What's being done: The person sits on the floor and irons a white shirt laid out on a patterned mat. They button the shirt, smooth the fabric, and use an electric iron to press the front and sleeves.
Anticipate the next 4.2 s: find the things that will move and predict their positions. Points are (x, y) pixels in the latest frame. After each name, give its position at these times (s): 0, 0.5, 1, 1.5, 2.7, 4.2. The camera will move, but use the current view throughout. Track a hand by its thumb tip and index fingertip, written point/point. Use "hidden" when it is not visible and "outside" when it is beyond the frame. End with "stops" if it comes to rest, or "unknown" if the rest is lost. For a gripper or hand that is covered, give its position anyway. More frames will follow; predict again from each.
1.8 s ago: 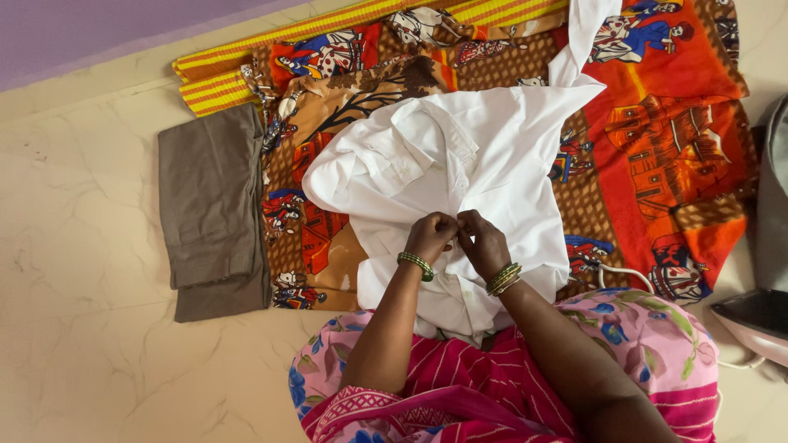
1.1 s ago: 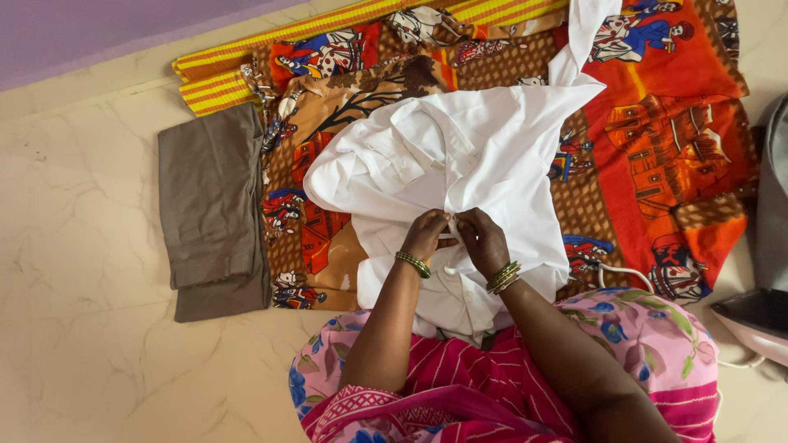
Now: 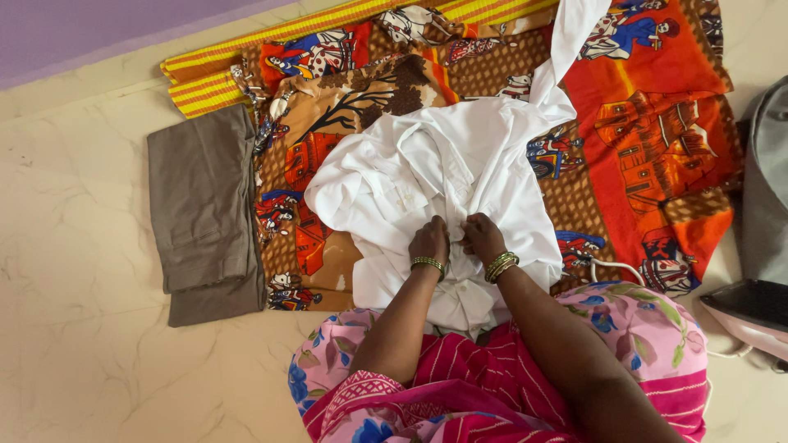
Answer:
left hand: (446, 230)/(443, 230) (450, 215)/(446, 220) (446, 210)/(449, 212) (449, 212)/(449, 214) (447, 210)/(449, 212) (452, 209)/(451, 221)
right hand: (465, 224)/(466, 226) (459, 223)/(464, 219) (464, 215)/(464, 212) (463, 214)/(464, 210) (460, 218)/(467, 212) (457, 219)/(458, 209)

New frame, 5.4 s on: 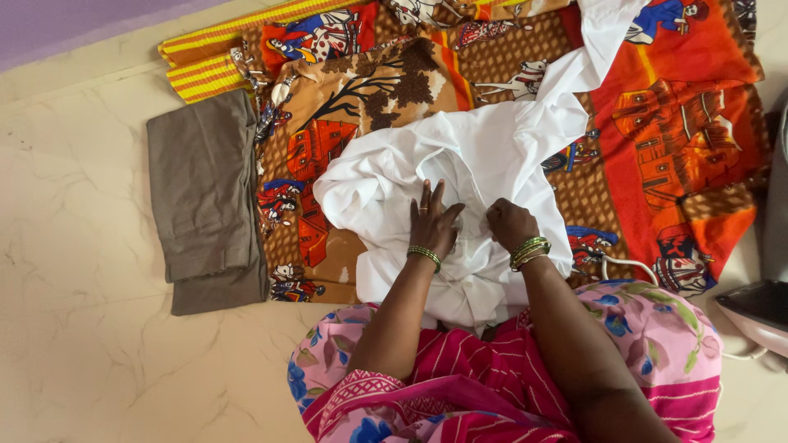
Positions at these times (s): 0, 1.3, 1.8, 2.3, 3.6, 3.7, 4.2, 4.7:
left hand: (453, 227)/(460, 208) (452, 211)/(444, 213) (454, 215)/(448, 212) (448, 219)/(444, 219) (459, 207)/(451, 207) (461, 208)/(453, 208) (464, 212)/(459, 210) (452, 209)/(447, 204)
right hand: (490, 210)/(491, 218) (461, 216)/(464, 198) (461, 217)/(464, 199) (454, 222)/(456, 204) (466, 210)/(467, 203) (467, 210)/(469, 202) (474, 207)/(478, 205) (462, 212)/(461, 203)

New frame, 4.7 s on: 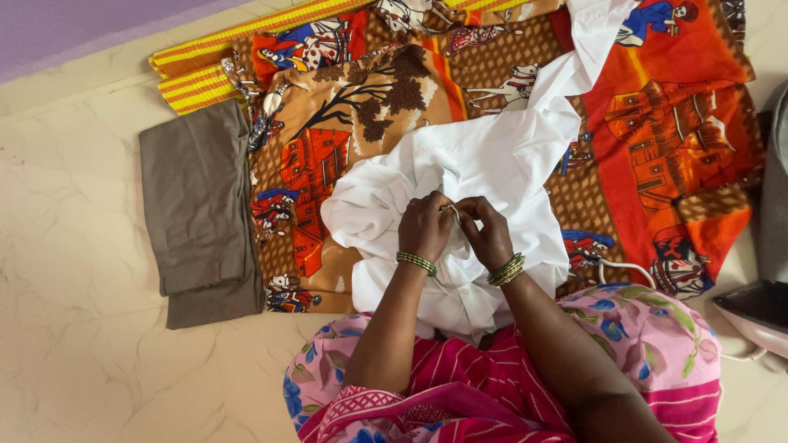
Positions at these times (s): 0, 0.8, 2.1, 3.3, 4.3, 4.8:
white long-sleeved shirt: (456, 215) (455, 215) (458, 213) (465, 218) (511, 271) (522, 266)
left hand: (451, 210)/(445, 205) (462, 210)/(441, 196) (473, 244)/(470, 234) (467, 253)/(462, 235) (446, 247)/(443, 235) (433, 253)/(428, 241)
right hand: (460, 213)/(460, 203) (464, 213)/(468, 205) (480, 202)/(484, 188) (459, 258)/(468, 217) (614, 273)/(619, 263) (633, 225)/(637, 222)

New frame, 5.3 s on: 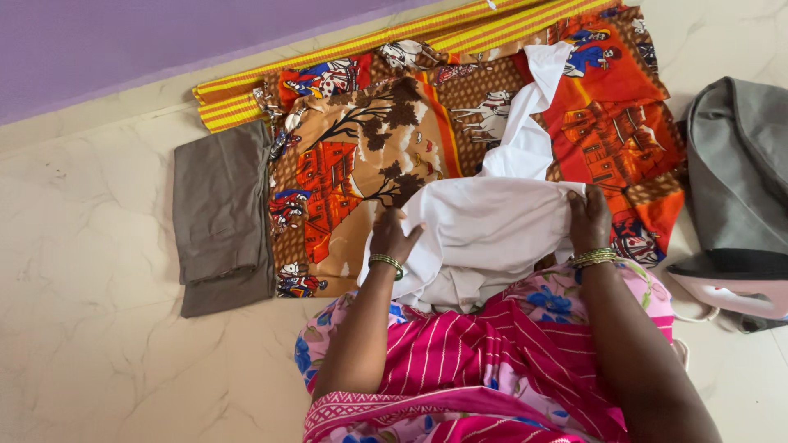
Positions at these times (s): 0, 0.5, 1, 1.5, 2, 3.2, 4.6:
white long-sleeved shirt: (480, 228) (488, 220) (484, 196) (481, 195) (465, 192) (459, 205) (453, 199)
left hand: (425, 225)/(403, 213) (395, 247)/(389, 237) (375, 118)/(332, 90) (383, 255)/(367, 250) (312, 196)/(309, 193) (277, 242)/(275, 240) (443, 204)/(439, 195)
right hand: (572, 193)/(576, 189) (613, 174)/(614, 173) (600, 168)/(600, 168) (596, 161)/(596, 165) (612, 162)/(614, 162) (631, 158)/(637, 155) (504, 219)/(498, 182)

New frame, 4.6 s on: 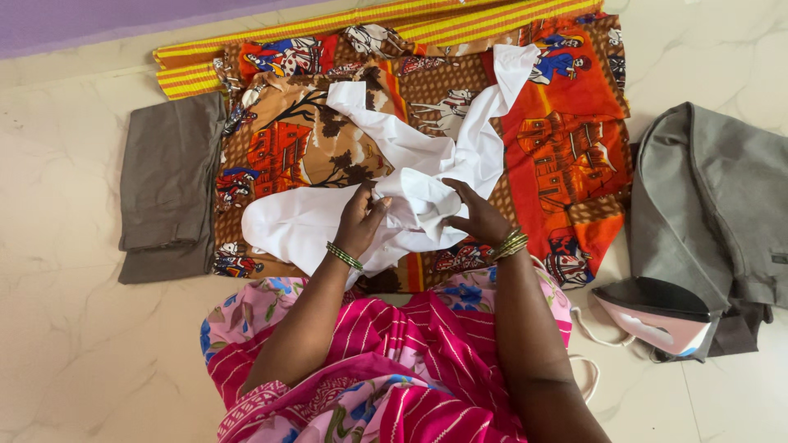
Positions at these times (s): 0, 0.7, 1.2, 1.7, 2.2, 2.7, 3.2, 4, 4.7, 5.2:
white long-sleeved shirt: (400, 197) (408, 201) (403, 206) (404, 205) (402, 207) (401, 210) (396, 209) (387, 200) (356, 210) (297, 270)
left hand: (388, 201)/(386, 191) (400, 216)/(378, 171) (381, 206)/(372, 197) (382, 202)/(379, 189) (393, 220)/(394, 193) (381, 214)/(383, 204) (387, 211)/(385, 198) (337, 207)/(331, 192) (255, 201)/(240, 193) (125, 235)/(116, 236)
right hand: (448, 223)/(448, 185) (458, 196)/(470, 170) (449, 211)/(445, 197) (436, 205)/(440, 198) (434, 207)/(439, 198) (423, 223)/(426, 216) (421, 215)/(429, 206) (470, 180)/(474, 157) (448, 190)/(448, 178) (323, 390)/(304, 361)

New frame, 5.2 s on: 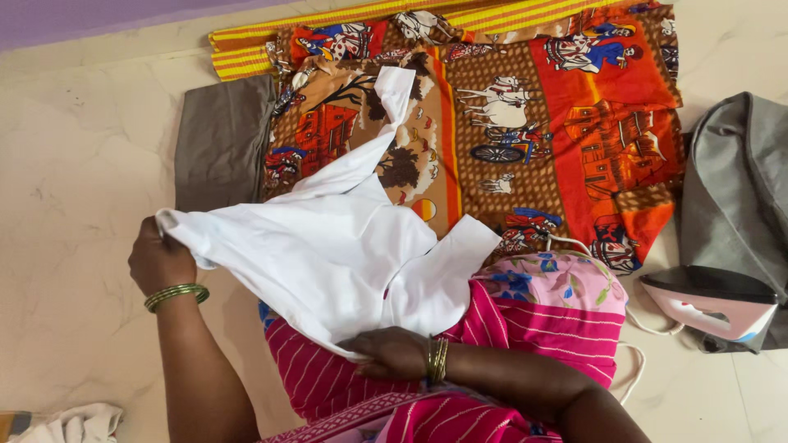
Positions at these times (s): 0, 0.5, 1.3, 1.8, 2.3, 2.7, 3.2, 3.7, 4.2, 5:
white long-sleeved shirt: (332, 258) (152, 147) (437, 107) (469, 134) (479, 127) (488, 128) (476, 125) stops
left hand: (176, 221)/(169, 222) (186, 168)/(178, 165) (564, 33)/outside (378, 163)/(370, 146) (355, 218)/(337, 195) (361, 213)/(364, 196) (331, 197)/(325, 196) (362, 216)/(359, 203) (356, 201)/(355, 197) (358, 206)/(355, 199)
right hand: (357, 376)/(339, 347) (311, 299)/(305, 288) (478, 237)/(481, 233) (510, 208)/(514, 209) (619, 195)/(623, 187) (630, 198)/(653, 191) (481, 256)/(492, 220) (491, 221)/(495, 218) (496, 236)/(501, 225) (681, 174)/(678, 172)

